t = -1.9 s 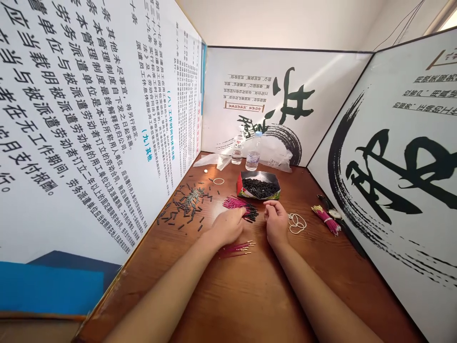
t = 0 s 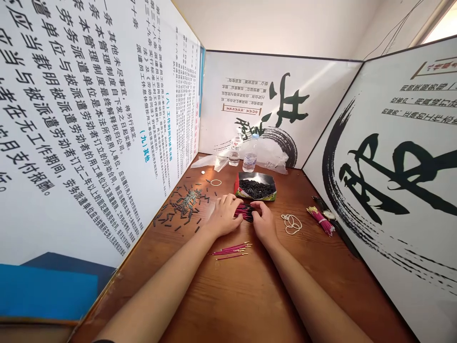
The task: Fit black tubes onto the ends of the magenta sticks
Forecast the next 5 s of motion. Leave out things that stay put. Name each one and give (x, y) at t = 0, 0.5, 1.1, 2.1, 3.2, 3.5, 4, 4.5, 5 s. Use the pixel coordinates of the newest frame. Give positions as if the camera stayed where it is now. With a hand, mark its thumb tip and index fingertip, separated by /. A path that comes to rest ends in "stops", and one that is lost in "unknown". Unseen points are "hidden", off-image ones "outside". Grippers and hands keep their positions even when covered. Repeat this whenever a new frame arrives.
left hand: (240, 214)/(243, 205) (242, 210)/(243, 210) (241, 212)/(242, 212) (242, 211)/(242, 211) (240, 215)/(243, 206) (230, 201)/(234, 199) (235, 202)/(239, 200) (239, 205)/(244, 205) (244, 211)/(246, 213)
right hand: (254, 211)/(250, 205) (253, 212)/(248, 206) (254, 211)/(250, 208) (252, 211)/(248, 208) (258, 209)/(256, 206) (257, 204)/(254, 204) stops

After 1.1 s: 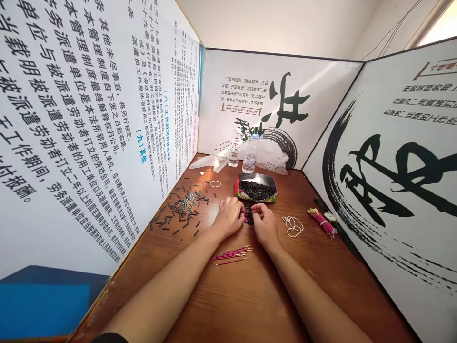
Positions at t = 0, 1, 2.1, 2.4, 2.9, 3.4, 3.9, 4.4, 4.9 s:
left hand: (242, 214)/(242, 214) (243, 213)/(243, 214) (240, 217)/(244, 208) (230, 202)/(234, 201) (235, 203)/(240, 202) (239, 207)/(244, 207) (244, 213)/(247, 215) (244, 213)/(248, 217) (242, 213)/(246, 212)
right hand: (255, 213)/(251, 210) (253, 213)/(249, 210) (259, 211)/(257, 208) (258, 206)/(255, 206) (256, 207)/(253, 205) (262, 205)/(258, 206) (259, 206)/(257, 206) stops

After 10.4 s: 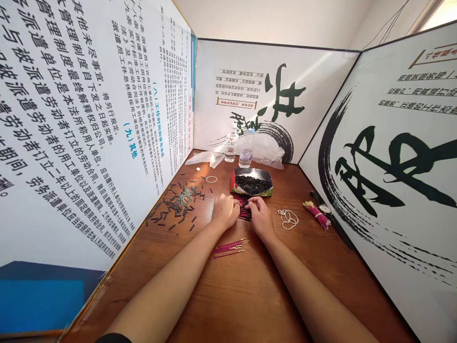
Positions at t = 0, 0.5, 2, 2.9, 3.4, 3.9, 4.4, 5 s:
bunch of bare magenta sticks: (229, 247) (229, 247) (229, 247) (229, 247) (235, 246) (240, 239) (241, 235) (239, 229)
single black-tipped magenta stick: hidden hidden hidden (260, 224) (236, 220) stops
left hand: (236, 204)/(241, 208) (233, 202)/(238, 196) (217, 206)/(224, 206) (240, 211)/(239, 212) (231, 253)/(232, 251) (234, 240)/(236, 240) (233, 237)/(237, 238) (234, 231)/(238, 231)
right hand: (249, 202)/(248, 202) (259, 199)/(254, 200) (261, 204)/(256, 205) (261, 222)/(258, 219) (257, 223)/(254, 222) (253, 225)/(250, 227) (252, 225)/(248, 227) (249, 226)/(243, 222)

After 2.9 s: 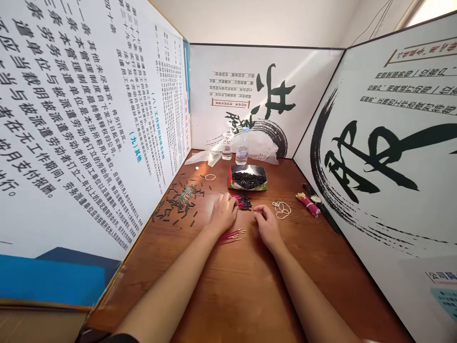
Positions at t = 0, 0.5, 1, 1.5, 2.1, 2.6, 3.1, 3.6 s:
bunch of bare magenta sticks: (231, 235) (233, 236) (237, 230) (238, 226) (236, 221) (228, 209) (236, 210) (243, 213)
single black-tipped magenta stick: (245, 210) (226, 208) stops
left hand: (236, 205)/(236, 206) (229, 241)/(229, 240) (231, 231)/(233, 231) (230, 228)/(234, 229) (231, 223)/(235, 223) (230, 210)/(231, 214) (235, 211)/(236, 220) (242, 219)/(253, 216)
right hand: (254, 213)/(253, 211) (251, 215)/(249, 214) (248, 216)/(245, 218) (247, 217)/(243, 218) (244, 217)/(239, 215) (243, 230)/(243, 233) (240, 219)/(240, 221) (240, 218)/(237, 207)

